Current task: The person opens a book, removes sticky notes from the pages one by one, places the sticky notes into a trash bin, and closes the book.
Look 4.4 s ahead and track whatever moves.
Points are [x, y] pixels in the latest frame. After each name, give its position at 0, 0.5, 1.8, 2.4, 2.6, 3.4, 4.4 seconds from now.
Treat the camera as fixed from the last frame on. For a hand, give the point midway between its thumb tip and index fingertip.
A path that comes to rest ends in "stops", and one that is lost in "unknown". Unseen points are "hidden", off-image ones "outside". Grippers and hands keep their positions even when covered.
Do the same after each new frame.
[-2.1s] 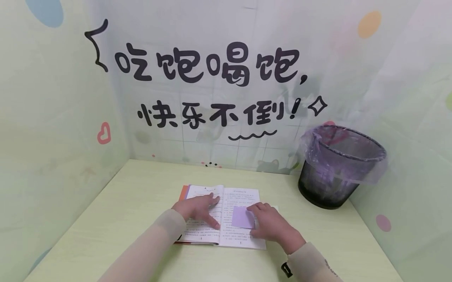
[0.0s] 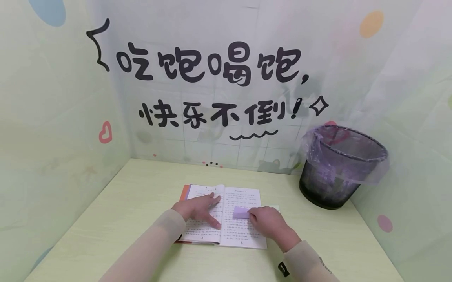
purple square sticky note: [242, 212] [242, 212] [244, 208] [252, 201] [262, 189] [319, 140] hidden
right hand: [243, 216] [244, 215] [247, 213] [258, 204] [268, 193] [326, 147] [361, 148]

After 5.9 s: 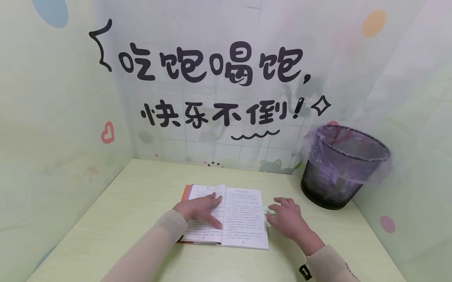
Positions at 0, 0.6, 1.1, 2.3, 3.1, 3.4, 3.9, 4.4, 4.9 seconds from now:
pale green sticky strip: [266, 209] [268, 208] [268, 207] [274, 200] [304, 154] [332, 137] [349, 141] hidden hidden
right hand: [263, 211] [264, 205] [264, 208] [274, 199] [303, 159] [333, 142] [350, 145] [340, 152] [278, 196]

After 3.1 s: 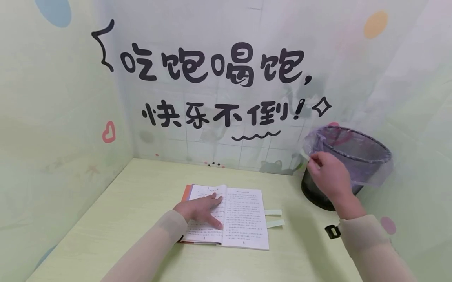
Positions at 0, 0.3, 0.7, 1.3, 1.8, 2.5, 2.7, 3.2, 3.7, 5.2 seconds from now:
pale green sticky strip: [305, 155] [334, 138] [351, 142] hidden hidden hidden hidden hidden hidden hidden
right hand: [304, 160] [334, 143] [351, 146] [341, 153] [278, 197] [259, 221] [258, 223] [256, 217] [254, 205] [224, 211]

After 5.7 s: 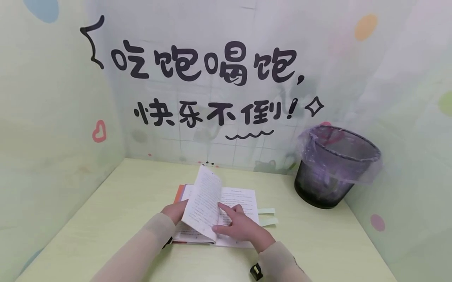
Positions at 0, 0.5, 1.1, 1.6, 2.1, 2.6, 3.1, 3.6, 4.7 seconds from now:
left hand: [196, 200] [187, 200] [198, 192] [210, 208] stops
right hand: [209, 215] [206, 215] [205, 215] [205, 216] [205, 217] [206, 217] [234, 211] [251, 225] [231, 206]

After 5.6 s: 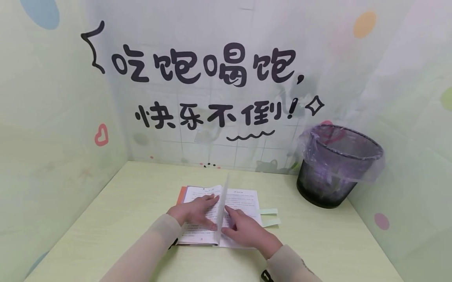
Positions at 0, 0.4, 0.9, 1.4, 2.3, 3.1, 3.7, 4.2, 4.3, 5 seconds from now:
right hand: [217, 218] [211, 218] [203, 218] [203, 219] [203, 220] [204, 220] [223, 217] [234, 230] stops

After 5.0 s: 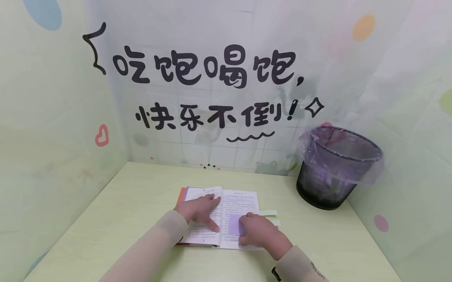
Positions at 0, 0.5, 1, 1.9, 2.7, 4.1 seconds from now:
purple square sticky note: [237, 225] [235, 224] [235, 221] [240, 210] [293, 156] hidden
right hand: [236, 234] [235, 226] [236, 220] [242, 213] [295, 155] [300, 156]

